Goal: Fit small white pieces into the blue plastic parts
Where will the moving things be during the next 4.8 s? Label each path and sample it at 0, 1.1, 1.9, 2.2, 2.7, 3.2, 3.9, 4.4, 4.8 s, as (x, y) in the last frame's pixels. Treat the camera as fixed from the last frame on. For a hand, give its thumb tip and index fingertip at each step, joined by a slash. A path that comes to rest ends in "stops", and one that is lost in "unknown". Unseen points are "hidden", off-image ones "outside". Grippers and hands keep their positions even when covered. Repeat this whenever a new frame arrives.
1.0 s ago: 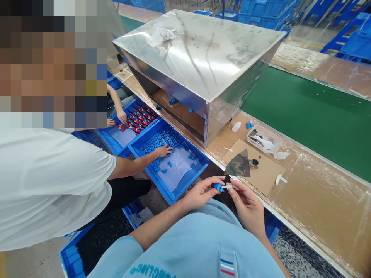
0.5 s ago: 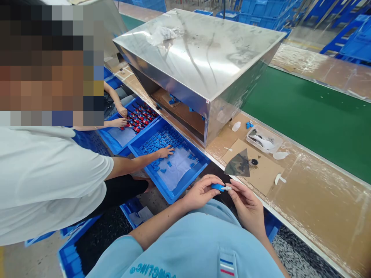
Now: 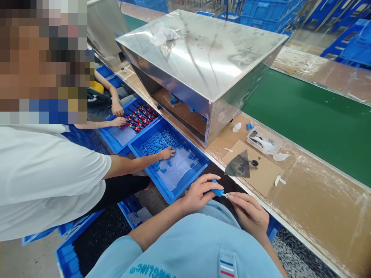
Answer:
small white piece: (226, 195) (228, 193) (230, 196) (231, 197) (230, 192) (230, 194) (231, 196) (256, 193) (233, 192)
left hand: (217, 192)/(223, 190) (222, 195)/(224, 191) (228, 200)/(224, 196) (229, 200)/(224, 198) (226, 195)/(225, 192) (226, 196)/(226, 193) (225, 195)/(227, 190) (223, 189)/(222, 184) (224, 193)/(225, 186)
right hand: (233, 201)/(229, 198) (235, 196)/(230, 193) (232, 198)/(229, 196) (231, 197)/(229, 196) (234, 196)/(230, 191) (234, 197)/(229, 194) (233, 200)/(230, 196) (260, 193)/(262, 190) (237, 196)/(235, 192)

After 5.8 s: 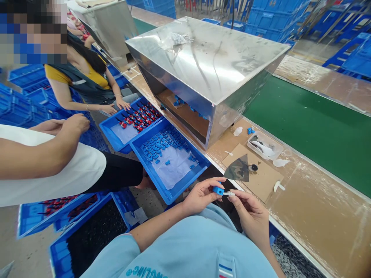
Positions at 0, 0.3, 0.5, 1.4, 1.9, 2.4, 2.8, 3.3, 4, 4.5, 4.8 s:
small blue plastic part: (219, 191) (219, 192) (219, 192) (212, 191) (209, 191) (211, 190) (211, 189) (210, 191) (211, 194) (212, 196) (210, 201)
small white piece: (228, 194) (229, 195) (229, 195) (221, 192) (219, 193) (220, 190) (221, 189) (220, 191) (220, 194) (218, 195) (219, 198)
left hand: (222, 196)/(224, 190) (222, 196)/(224, 191) (223, 197)/(224, 192) (215, 196)/(217, 190) (212, 195)/(214, 190) (214, 193)/(217, 188) (215, 194)/(216, 187) (214, 194)/(215, 188) (216, 198)/(216, 194) (213, 191)/(214, 197) (210, 187)/(213, 205)
right hand: (231, 197)/(230, 193) (231, 198)/(229, 193) (231, 198)/(229, 193) (223, 196)/(221, 190) (221, 196)/(219, 191) (223, 193)/(221, 189) (224, 192)/(221, 187) (224, 194)/(220, 191) (221, 196)/(220, 195) (221, 195)/(218, 191) (220, 199)/(217, 197)

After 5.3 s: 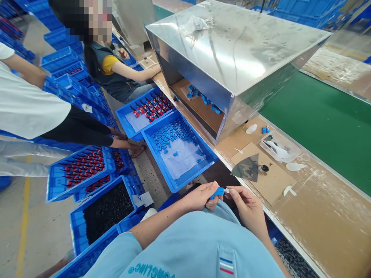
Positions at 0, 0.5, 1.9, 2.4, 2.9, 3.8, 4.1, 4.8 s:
small blue plastic part: (218, 193) (213, 192) (216, 192) (217, 192) (212, 185) (214, 190) stops
left hand: (218, 180)/(221, 198) (219, 180)/(214, 198) (221, 178)/(217, 199) (221, 190)/(214, 191) (210, 173)/(215, 184) (214, 179)/(218, 189) (214, 179)/(218, 191) (213, 180)/(218, 192)
right hand: (230, 190)/(226, 190) (225, 197)/(222, 194) (225, 197)/(225, 192) (234, 194)/(233, 192) (231, 194)/(230, 188) (229, 195)/(228, 189) (228, 196)/(226, 190) (227, 198)/(226, 191)

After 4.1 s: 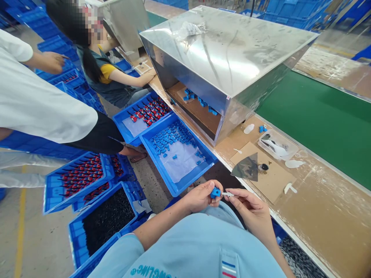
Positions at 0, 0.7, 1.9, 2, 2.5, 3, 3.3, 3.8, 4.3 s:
small white piece: (228, 194) (227, 195) (226, 194) (226, 194) (226, 194) (227, 192) (227, 189) (229, 187) (230, 187)
right hand: (230, 198)/(227, 192) (228, 200)/(227, 193) (228, 198)/(227, 190) (228, 198)/(227, 190) (228, 198)/(229, 188) (229, 195)/(229, 185) (230, 193)/(227, 186) (232, 191)/(228, 183) (232, 190)/(229, 182)

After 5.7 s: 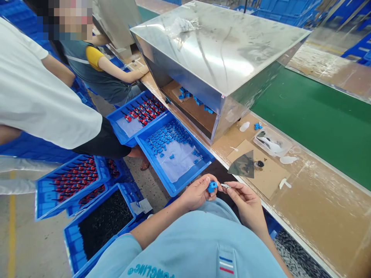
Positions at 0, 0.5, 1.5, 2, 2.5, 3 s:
left hand: (210, 177)/(216, 185) (209, 175)/(215, 183) (210, 177)/(215, 184) (209, 178)/(215, 186) (208, 178)/(214, 186) (210, 185)/(215, 192)

